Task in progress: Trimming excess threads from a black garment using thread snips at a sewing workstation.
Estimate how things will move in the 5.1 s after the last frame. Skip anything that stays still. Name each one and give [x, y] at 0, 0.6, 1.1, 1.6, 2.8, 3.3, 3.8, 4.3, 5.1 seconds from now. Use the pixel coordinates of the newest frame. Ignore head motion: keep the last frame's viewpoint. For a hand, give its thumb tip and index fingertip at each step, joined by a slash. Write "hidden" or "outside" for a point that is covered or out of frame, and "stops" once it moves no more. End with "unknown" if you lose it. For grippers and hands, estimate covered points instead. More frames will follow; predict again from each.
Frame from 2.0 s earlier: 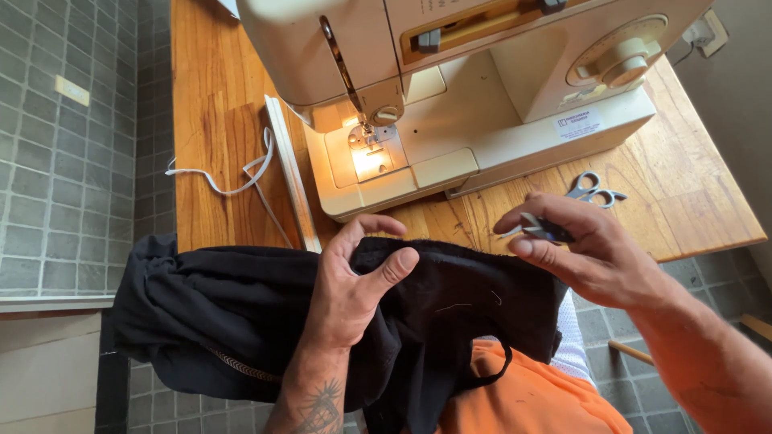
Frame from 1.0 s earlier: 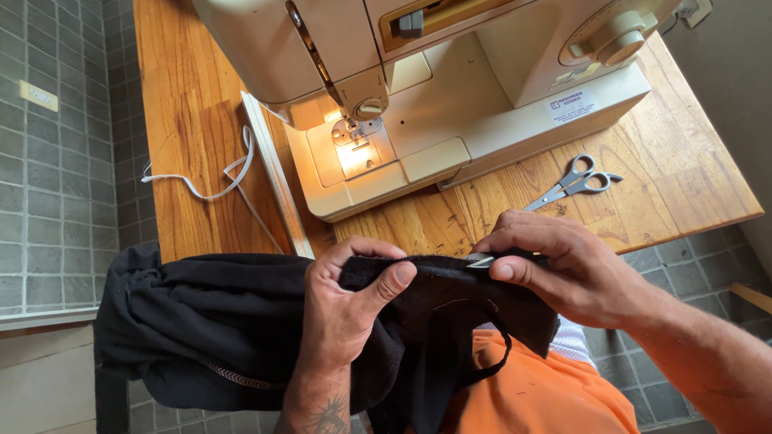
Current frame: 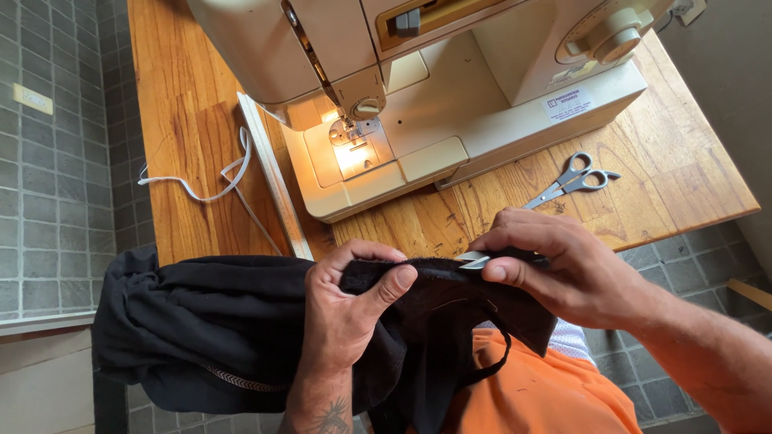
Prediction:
black garment: [368, 335] [367, 342] [366, 343] [370, 344] [294, 333] stops
thread snips: [497, 258] [488, 253] [476, 257] [476, 251] [458, 252] [453, 255] [476, 241] [506, 189] [450, 251]
left hand: [413, 269]/[400, 263] [412, 272]/[398, 267] [414, 273]/[401, 268] [413, 270]/[402, 264] [414, 268]/[408, 259] [412, 268]/[410, 259] [415, 266]/[415, 257] stops
right hand: [491, 269]/[473, 258] [482, 263]/[473, 264] [467, 268]/[456, 265] [467, 259]/[463, 263] [451, 261]/[449, 263] [444, 267]/[438, 257] [437, 277]/[428, 238] [480, 199]/[470, 192] [452, 260]/[441, 255]

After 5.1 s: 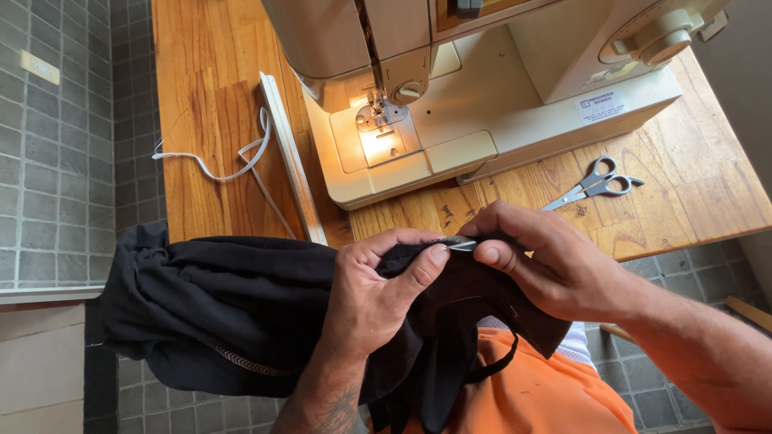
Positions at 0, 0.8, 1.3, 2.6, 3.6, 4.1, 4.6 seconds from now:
black garment: [316, 313] [318, 314] [357, 322] [331, 322] [341, 292] [360, 284] [372, 288]
thread snips: [480, 242] [508, 240] [552, 217] [509, 323] [586, 203] [588, 216] [592, 246]
left hand: [443, 251]/[446, 245] [448, 252]/[449, 244] [406, 252]/[394, 251] [234, 250]/[238, 265] [528, 219]/[514, 219] [528, 243]/[496, 243] [520, 241]/[473, 248]
right hand: [485, 251]/[468, 247] [484, 264]/[480, 245] [520, 229]/[518, 236] [486, 314]/[492, 311] [547, 216]/[540, 226] [543, 223]/[532, 228] [539, 254]/[547, 254]

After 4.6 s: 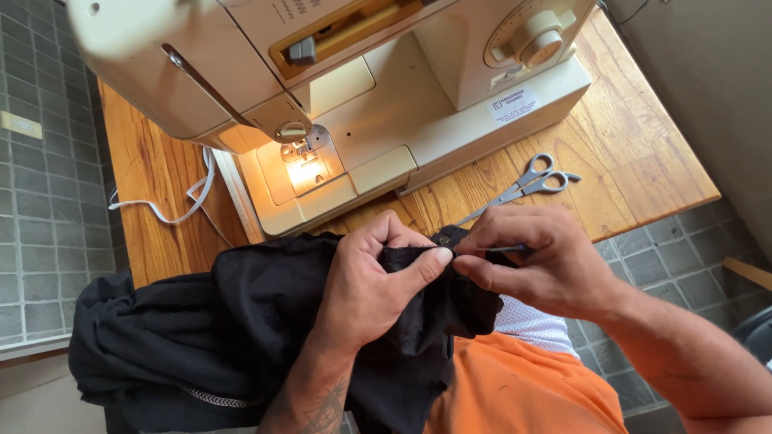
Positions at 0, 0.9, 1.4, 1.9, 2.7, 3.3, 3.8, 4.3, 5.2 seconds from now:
black garment: [296, 319] [283, 321] [277, 330] [276, 329] [263, 328] [264, 331] [263, 330] [262, 330] [270, 323]
thread snips: [507, 250] [509, 239] [504, 255] [489, 250] [517, 216] [477, 230] [500, 193] [467, 241] [493, 235]
left hand: [444, 251]/[396, 264] [417, 256]/[413, 251] [435, 266]/[394, 246] [441, 268]/[389, 243] [422, 267]/[404, 253] [426, 271]/[389, 228] [427, 274]/[393, 219] [427, 271]/[392, 213] [417, 265]/[394, 204]
right hand: [456, 264]/[467, 262] [467, 246]/[473, 256] [453, 267]/[449, 237] [439, 265]/[438, 248] [462, 210]/[464, 225] [426, 239]/[428, 247] [441, 209]/[448, 220] [431, 251]/[421, 235] [454, 245]/[453, 226]

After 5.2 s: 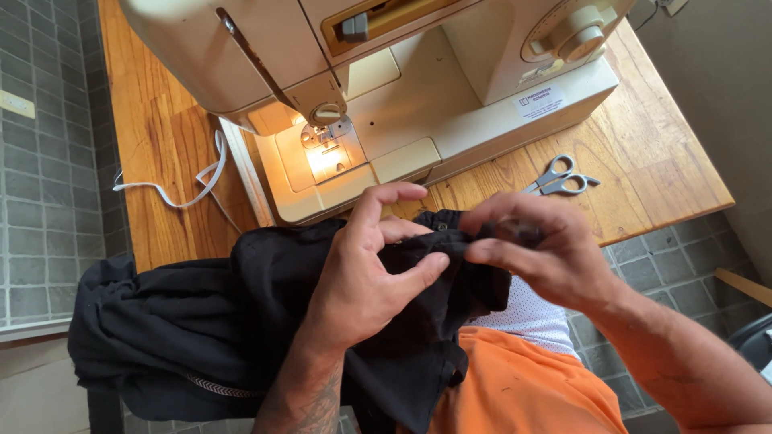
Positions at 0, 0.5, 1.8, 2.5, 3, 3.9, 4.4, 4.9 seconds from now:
black garment: [289, 313] [272, 319] [263, 323] [280, 322] [275, 323] [295, 332] [293, 335] [304, 345]
thread snips: [516, 233] [531, 225] [531, 254] [518, 281] [501, 334] [498, 362] [609, 275] [668, 242]
left hand: [440, 260]/[419, 198] [426, 231]/[422, 233] [423, 281]/[418, 234] [403, 318]/[410, 313] [404, 326]/[415, 316] [430, 347]/[431, 359] [429, 357]/[424, 374] [423, 364]/[413, 367]
right hand: [477, 242]/[475, 223] [485, 223]/[490, 234] [475, 255]/[470, 243] [460, 285]/[459, 287] [453, 298]/[449, 288] [448, 341]/[451, 333] [548, 248]/[549, 263] [609, 206]/[605, 247]

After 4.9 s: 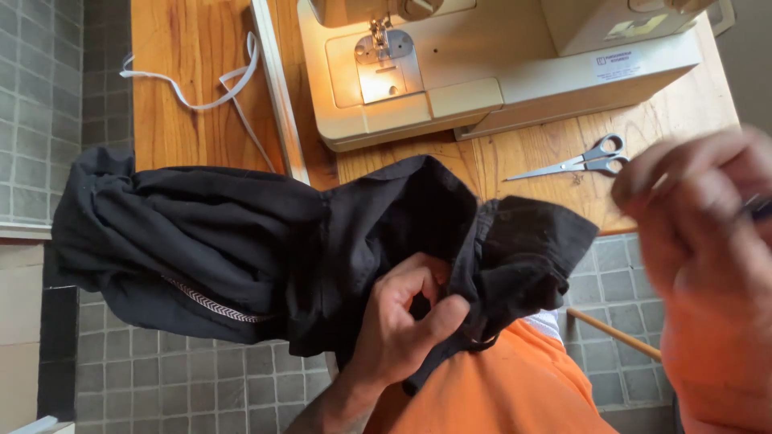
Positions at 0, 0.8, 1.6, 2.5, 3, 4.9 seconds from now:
black garment: [326, 259] [335, 258] [349, 237] [357, 239] [364, 237] [305, 253]
thread snips: [754, 210] [766, 218] [568, 234] [554, 234] [566, 227] [504, 232]
long black thread: hidden [497, 169] hidden hidden hidden [644, 115]
left hand: [455, 298]/[431, 305] [583, 276]/[557, 244] [549, 204]/[557, 181] [562, 194]/[566, 171] [573, 196]/[581, 173] [453, 286]/[443, 258]
right hand: [697, 165]/[675, 210] [667, 214]/[657, 214] [556, 251]/[566, 219] [566, 244]/[567, 230] [555, 234]/[564, 221] [469, 241]/[463, 211]

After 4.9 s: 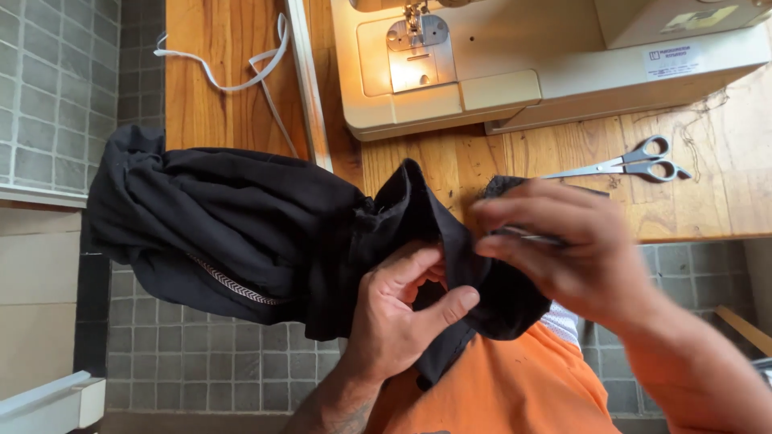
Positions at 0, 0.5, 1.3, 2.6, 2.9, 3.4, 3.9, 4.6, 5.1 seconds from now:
thread snips: [531, 237] [509, 288] [501, 312] [506, 244] [506, 243] [523, 228] [630, 181] [545, 275] [505, 323]
left hand: [474, 290]/[464, 260] [482, 295]/[469, 262] [452, 280]/[446, 267] [458, 284]/[435, 240] [462, 280]/[440, 238] [458, 275]/[444, 238] [461, 286]/[437, 235] [474, 286]/[459, 260] [437, 289]/[453, 273]
right hand: [493, 244]/[489, 213] [471, 269]/[456, 244] [467, 296]/[459, 252] [449, 229]/[451, 228] [443, 234]/[444, 232] [460, 220]/[457, 224] [585, 163]/[581, 152] [486, 253]/[489, 261] [469, 286]/[473, 276]

